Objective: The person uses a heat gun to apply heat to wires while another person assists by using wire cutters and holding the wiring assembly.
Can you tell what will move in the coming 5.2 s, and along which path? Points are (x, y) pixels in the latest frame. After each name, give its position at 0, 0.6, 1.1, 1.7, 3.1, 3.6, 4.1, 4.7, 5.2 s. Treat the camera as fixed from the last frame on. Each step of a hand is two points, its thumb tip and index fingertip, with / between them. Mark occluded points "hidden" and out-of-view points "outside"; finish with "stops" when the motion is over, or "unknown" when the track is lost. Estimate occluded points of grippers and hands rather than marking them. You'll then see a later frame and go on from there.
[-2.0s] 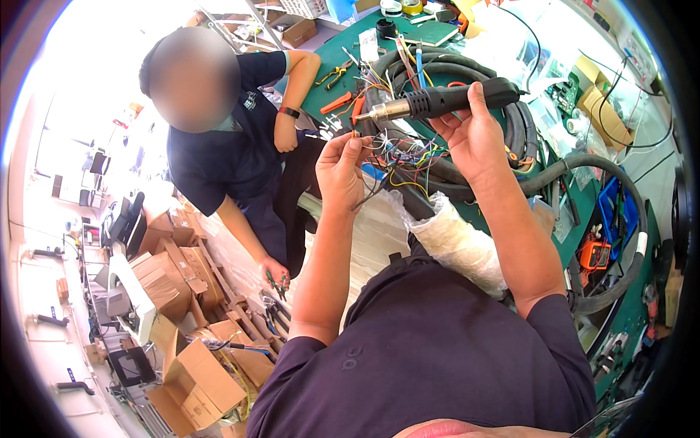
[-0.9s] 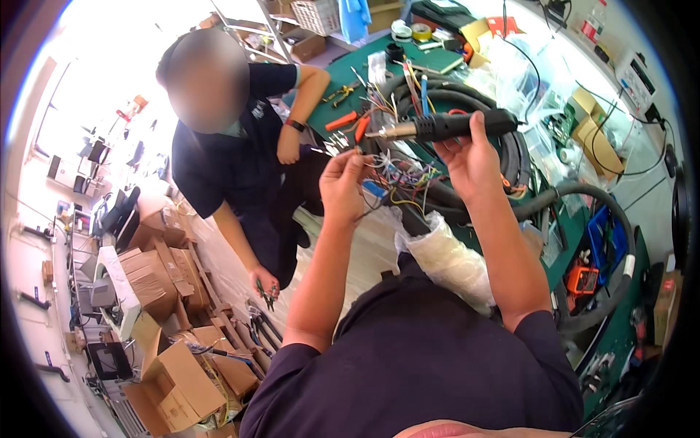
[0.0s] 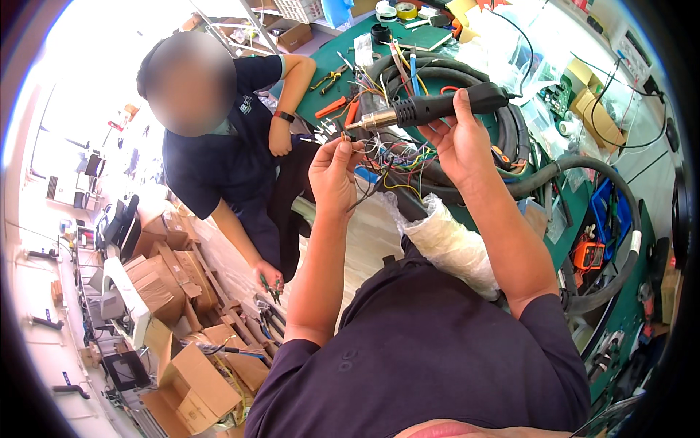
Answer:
black heat gun: (430, 108) (446, 103) (442, 107) (441, 107) stops
left hand: (343, 143)/(347, 140) (342, 136)/(343, 138) (349, 135)/(353, 135) (351, 138)/(358, 138) (356, 135)/(356, 141) stops
right hand: (462, 92)/(446, 97) (477, 91)/(459, 91) (473, 92)/(455, 98) stops

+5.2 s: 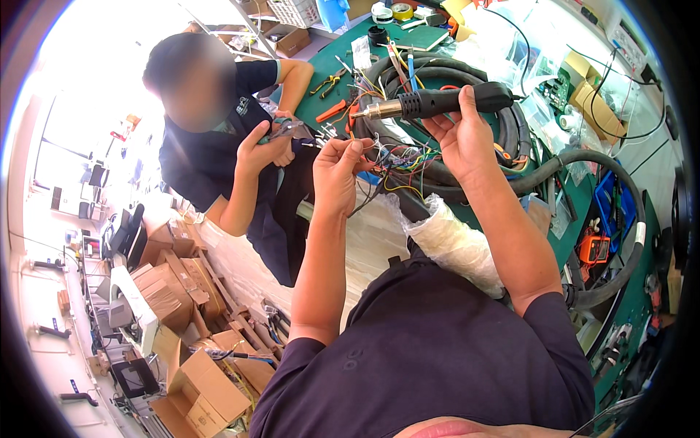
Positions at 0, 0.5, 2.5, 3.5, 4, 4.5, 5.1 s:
black heat gun: (435, 103) (436, 102) hidden (439, 103) (481, 106) (547, 147) (535, 153)
left hand: (357, 142)/(358, 146) (356, 143)/(357, 148) (337, 145)/(340, 146) (338, 145)/(340, 150) (326, 152)/(330, 151) (322, 137)/(324, 132) (409, 114)/(397, 104)

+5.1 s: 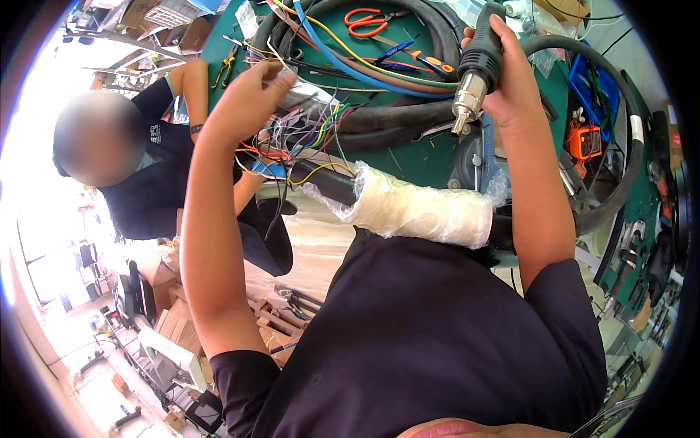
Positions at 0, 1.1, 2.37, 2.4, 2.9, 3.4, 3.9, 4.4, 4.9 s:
black heat gun: (481, 60) (473, 69) (323, 75) (323, 75) (323, 77) stops
thick cable with loose coloured wires: (302, 140) (295, 138) (276, 181) stops
left hand: (293, 76)/(280, 69) (288, 92)/(291, 101) (237, 160)/(245, 154) stops
right hand: (494, 21)/(474, 27) (499, 28)/(477, 35) (362, 31)/(342, 48) (361, 31)/(341, 48) (364, 34)/(338, 48) (360, 34)/(334, 50) stops

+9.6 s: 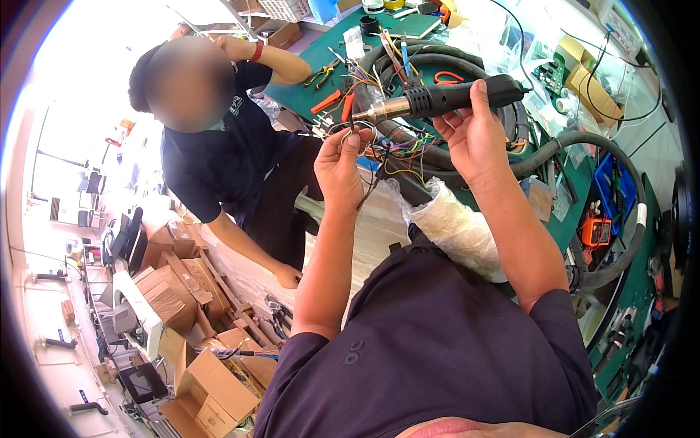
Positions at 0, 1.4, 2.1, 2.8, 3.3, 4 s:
black heat gun: (443, 100) (485, 93) (484, 94) (489, 92) stops
left hand: (354, 136)/(356, 130) (376, 121)/(367, 130) (385, 120)/(376, 131) stops
right hand: (481, 84)/(456, 84) (504, 83)/(492, 77) (499, 87)/(492, 79) (504, 84)/(497, 78) stops

